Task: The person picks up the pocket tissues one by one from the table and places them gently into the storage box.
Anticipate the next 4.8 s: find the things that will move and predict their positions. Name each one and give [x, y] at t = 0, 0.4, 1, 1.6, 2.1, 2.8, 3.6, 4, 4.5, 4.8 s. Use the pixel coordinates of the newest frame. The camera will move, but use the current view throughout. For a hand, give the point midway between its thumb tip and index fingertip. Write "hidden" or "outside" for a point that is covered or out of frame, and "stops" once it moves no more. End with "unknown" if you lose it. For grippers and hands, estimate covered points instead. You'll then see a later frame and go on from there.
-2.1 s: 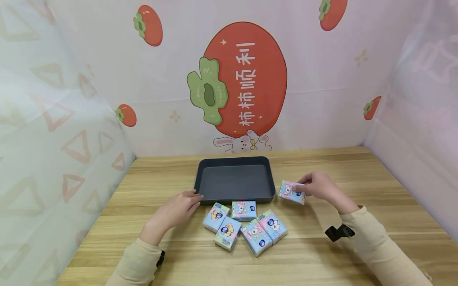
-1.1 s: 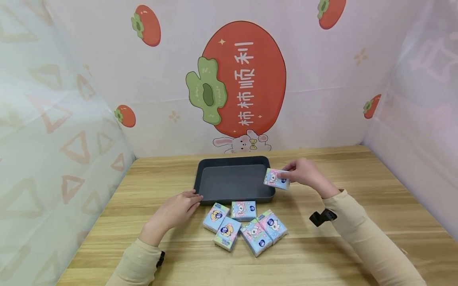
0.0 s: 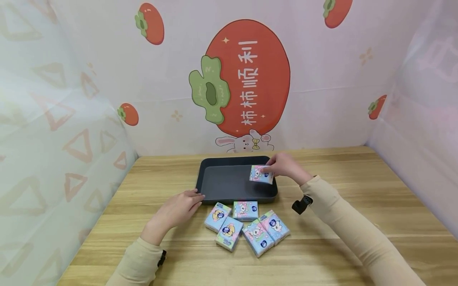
blue and pink pocket tissue pack: [261, 174] [257, 173] [246, 170] [235, 170] [229, 170] [222, 169] [217, 168] [215, 169] stops
right hand: [261, 171] [255, 170] [244, 166] [233, 166] [227, 168] [221, 166] [218, 165] stops

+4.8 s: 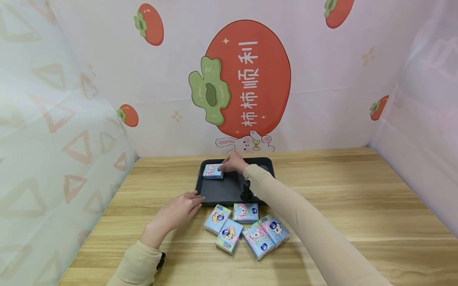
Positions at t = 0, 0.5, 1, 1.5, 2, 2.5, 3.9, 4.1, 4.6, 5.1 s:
right hand: [217, 167] [217, 168] [217, 169] [217, 169] [217, 168] [218, 165] [231, 166] [235, 167] [242, 173] [248, 182]

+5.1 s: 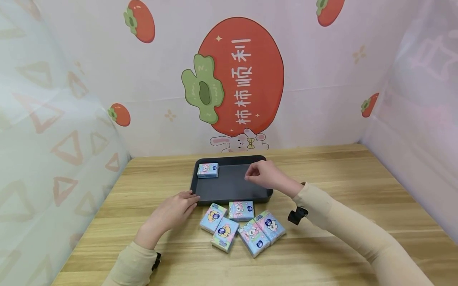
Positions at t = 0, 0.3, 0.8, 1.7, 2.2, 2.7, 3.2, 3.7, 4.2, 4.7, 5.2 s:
right hand: [243, 180] [245, 188] [252, 197] [263, 209] [265, 214] [267, 222] [267, 224] stops

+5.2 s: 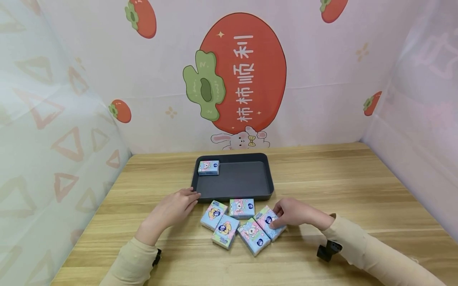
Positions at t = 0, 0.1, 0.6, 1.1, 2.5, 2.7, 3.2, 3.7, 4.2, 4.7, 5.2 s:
blue and pink pocket tissue pack: [270, 222] [270, 222] [270, 221] [270, 219] [269, 202] [267, 198] [260, 188] [256, 182] [251, 178] [248, 175] [243, 170]
right hand: [270, 224] [269, 223] [270, 221] [272, 218] [271, 199] [269, 195] [263, 185] [259, 178] [253, 174] [249, 171] [244, 167]

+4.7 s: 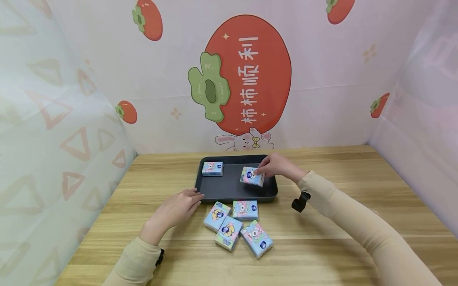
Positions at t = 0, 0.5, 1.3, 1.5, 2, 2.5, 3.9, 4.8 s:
blue and pink pocket tissue pack: [252, 176] [247, 172] [242, 167] [241, 167] [236, 168] [234, 167] stops
right hand: [253, 173] [248, 168] [242, 162] [240, 163] [237, 163] stops

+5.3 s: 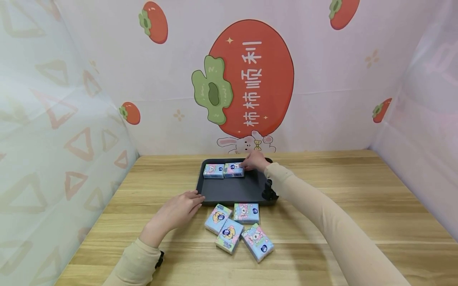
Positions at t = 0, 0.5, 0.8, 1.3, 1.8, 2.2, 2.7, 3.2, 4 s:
right hand: [237, 166] [238, 164] [238, 163] [238, 165] [239, 163] [244, 162] [247, 165] [247, 169] [248, 185]

